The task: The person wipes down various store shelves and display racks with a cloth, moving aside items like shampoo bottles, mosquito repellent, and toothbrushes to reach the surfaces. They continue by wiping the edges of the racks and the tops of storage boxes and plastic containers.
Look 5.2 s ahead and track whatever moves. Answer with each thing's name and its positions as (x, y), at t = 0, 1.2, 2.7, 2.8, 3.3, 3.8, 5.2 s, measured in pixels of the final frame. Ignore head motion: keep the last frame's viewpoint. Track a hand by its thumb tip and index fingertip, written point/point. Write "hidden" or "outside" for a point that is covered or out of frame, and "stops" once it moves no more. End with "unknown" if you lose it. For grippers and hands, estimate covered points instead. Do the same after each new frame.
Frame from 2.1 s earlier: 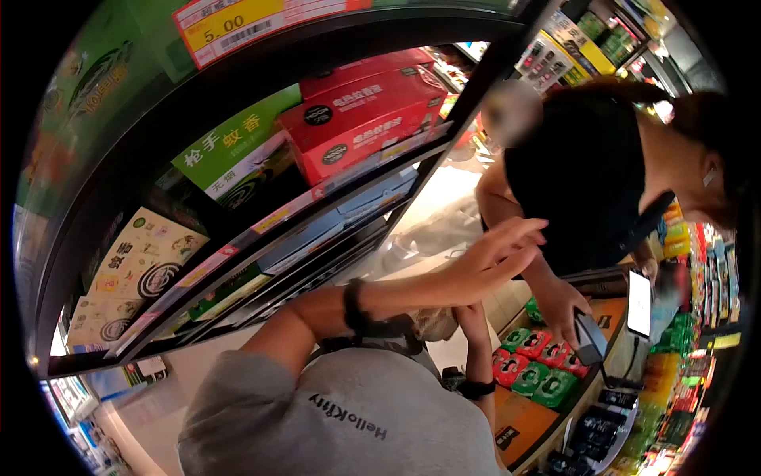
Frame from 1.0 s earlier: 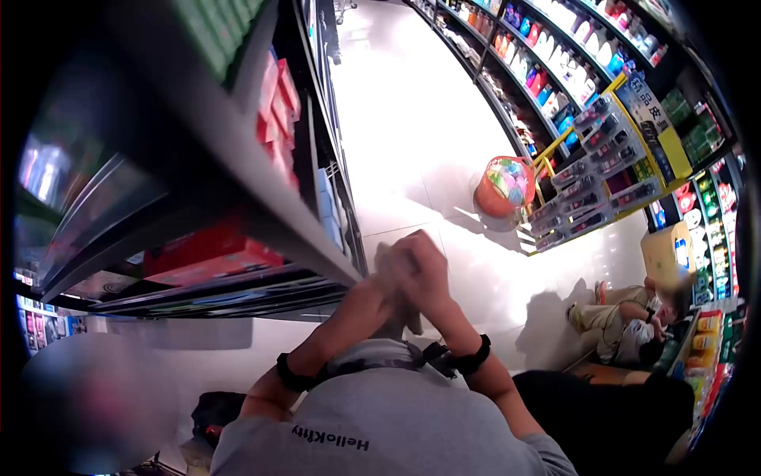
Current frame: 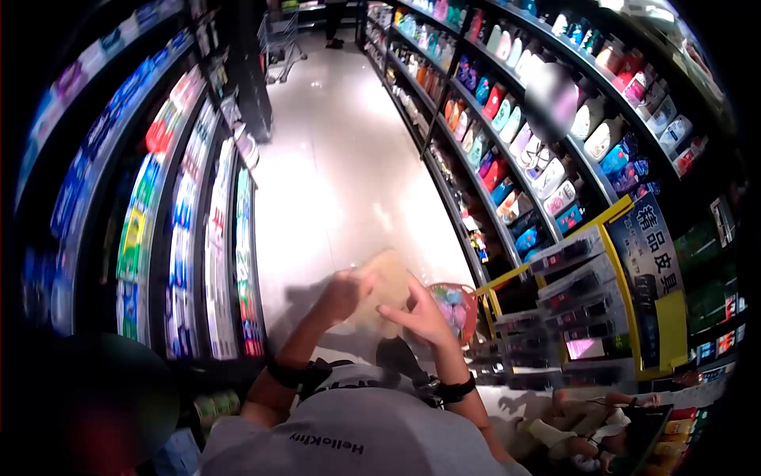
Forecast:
tan cleaning cloth: (383, 292) (466, 81) (448, 41) (445, 42) (428, 23) (437, 26) (399, 4)
left hand: (370, 277)/(367, 282) (457, 73)/(475, 69) (438, 31)/(445, 31) (437, 32)/(443, 32) (428, 18)/(431, 18) (431, 26)/(438, 23) (396, 4)/outside
right hand: (381, 307)/(387, 270) (481, 94)/(483, 91) (454, 52)/(452, 54) (456, 54)/(452, 55) (442, 27)/(446, 31) (431, 27)/(436, 27) (400, 5)/(401, 5)

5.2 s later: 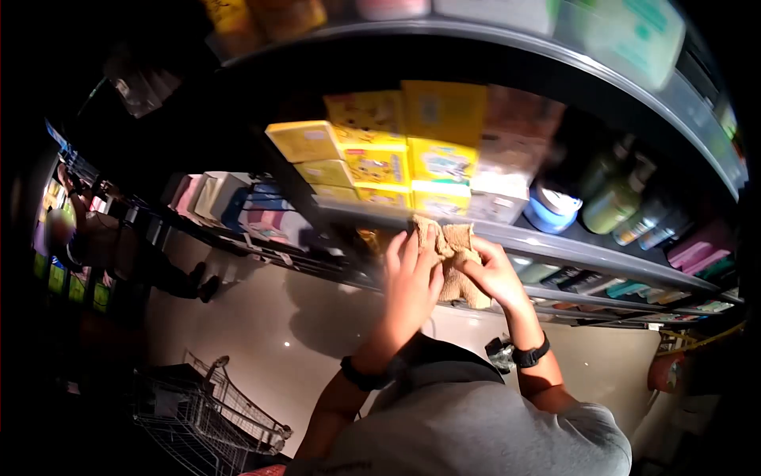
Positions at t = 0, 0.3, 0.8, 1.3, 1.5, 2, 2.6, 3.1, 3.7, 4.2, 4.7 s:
tan cleaning cloth: (452, 256) (334, 224) (273, 175) (237, 108) (217, 90) (222, 91) (235, 100) (247, 101) (245, 99) (280, 165) (339, 222)
left hand: (436, 265)/(432, 225) (334, 247)/(318, 210) (271, 192)/(254, 165) (243, 146)/(226, 112) (228, 124)/(206, 87) (231, 127)/(218, 90) (256, 143)/(227, 99) (269, 134)/(248, 96) (264, 131)/(239, 99) (289, 186)/(279, 154) (328, 236)/(332, 225)
right hand: (461, 259)/(450, 240) (348, 255)/(346, 244) (286, 198)/(269, 170) (235, 138)/(231, 112) (215, 109)/(215, 85) (218, 113)/(215, 85) (229, 132)/(227, 114) (235, 131)/(236, 95) (243, 132)/(240, 111) (280, 190)/(278, 191) (326, 231)/(329, 222)

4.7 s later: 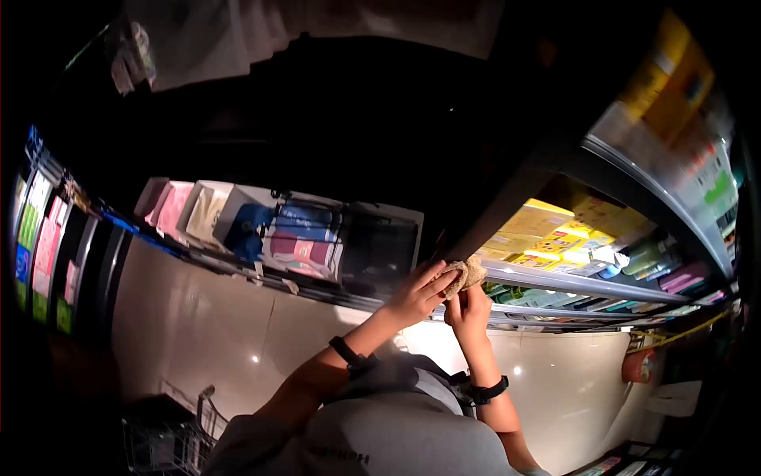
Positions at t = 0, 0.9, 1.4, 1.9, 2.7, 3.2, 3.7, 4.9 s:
tan cleaning cloth: (464, 276) (271, 303) (173, 328) (138, 266) (109, 233) (99, 222) (88, 205) (89, 188)
left hand: (440, 288)/(453, 278) (237, 322)/(229, 313) (143, 346)/(137, 333) (121, 290)/(115, 277) (101, 236)/(95, 224) (96, 223)/(93, 212) (82, 219)/(86, 204) (91, 198)/(88, 187)
right hand: (452, 286)/(457, 277) (316, 295)/(315, 290) (196, 289)/(205, 294) (162, 245)/(163, 246) (109, 227)/(110, 224) (103, 209)/(105, 201) (94, 193)/(92, 195) (89, 192)/(85, 186)

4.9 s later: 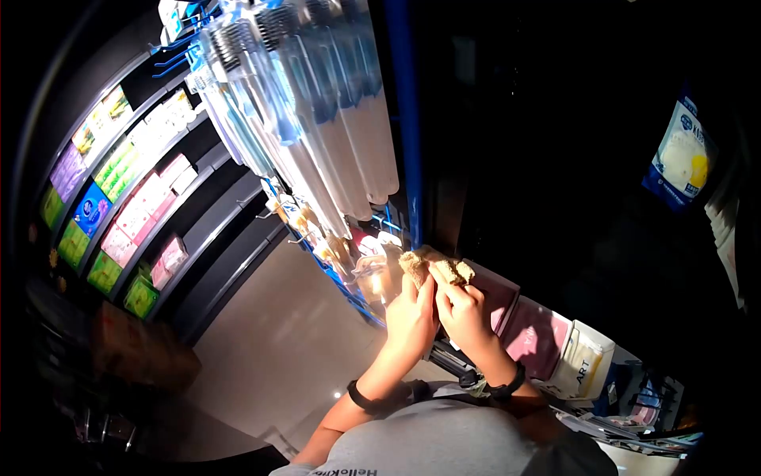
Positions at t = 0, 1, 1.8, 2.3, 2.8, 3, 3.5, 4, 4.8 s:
tan cleaning cloth: (435, 271) (453, 151) (453, 198) (449, 226) (456, 245) (461, 218) (452, 215) (449, 236) (441, 276)
left hand: (431, 295)/(427, 265) (445, 191)/(428, 138) (446, 229)/(440, 189) (449, 248)/(440, 218) (430, 264)/(433, 234) (430, 238)/(430, 199) (432, 237)/(422, 203) (434, 251)/(428, 225) (431, 290)/(426, 264)
right hand: (438, 284)/(430, 264) (456, 184)/(443, 140) (460, 219)/(474, 169) (458, 244)/(465, 200) (482, 245)/(474, 215) (488, 212)/(481, 178) (443, 224)/(475, 179) (449, 244)/(468, 207) (446, 278)/(458, 258)

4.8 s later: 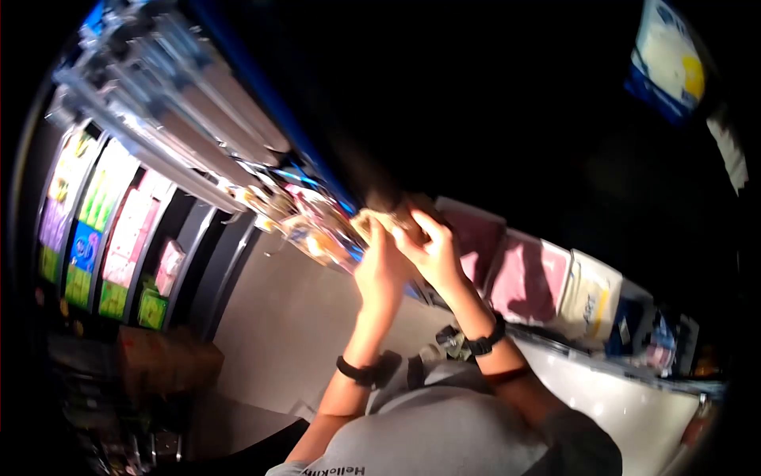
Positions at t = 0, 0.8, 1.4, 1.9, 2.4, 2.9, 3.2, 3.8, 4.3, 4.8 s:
tan cleaning cloth: (390, 224) (485, 314) (488, 293) (483, 301) (411, 279) (402, 296) (403, 290) (392, 235) (394, 230) (391, 241)
left hand: (385, 241)/(371, 213) (476, 321)/(482, 287) (478, 299)/(482, 281) (467, 313)/(473, 275) (395, 311)/(397, 265) (377, 301)/(385, 258) (382, 298)/(394, 278) (391, 262)/(380, 221) (395, 261)/(377, 214) (390, 274)/(379, 227)
right hand: (394, 225)/(407, 200) (487, 304)/(490, 293) (486, 276)/(484, 264) (489, 283)/(487, 270) (420, 270)/(409, 264) (430, 295)/(424, 279) (421, 286)/(422, 266) (386, 249)/(383, 220) (396, 248)/(387, 219) (387, 257)/(378, 229)

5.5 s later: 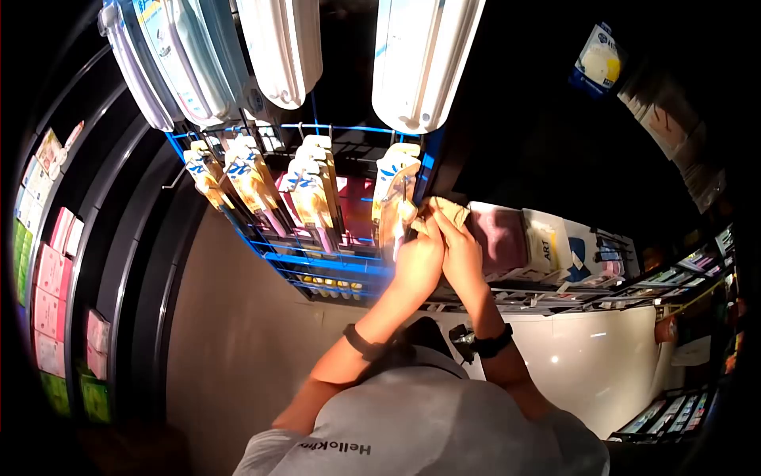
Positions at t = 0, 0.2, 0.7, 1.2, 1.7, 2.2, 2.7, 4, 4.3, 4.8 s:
tan cleaning cloth: (441, 218) (449, 198) (439, 260) (413, 270) (408, 267) (411, 282) (414, 281) (481, 279) (472, 275) (455, 276)
small pink toothbrush in yellow and white pack: (395, 200) (395, 200) (395, 200) (381, 186) (385, 190) (390, 205) stops
left hand: (433, 242)/(426, 214) (447, 225)/(430, 182) (430, 265)/(433, 242) (400, 232)/(390, 188) (374, 220)/(357, 178) (376, 217)/(365, 190) (359, 225)/(363, 206) (460, 316)/(460, 256) (458, 276)/(475, 261) (441, 272)/(461, 251)
right hand: (441, 232)/(434, 206) (452, 217)/(446, 183) (442, 253)/(441, 232) (415, 255)/(411, 191) (424, 250)/(433, 183) (415, 259)/(411, 214) (419, 270)/(419, 223) (505, 298)/(493, 281) (502, 283)/(491, 266) (471, 275)/(461, 256)

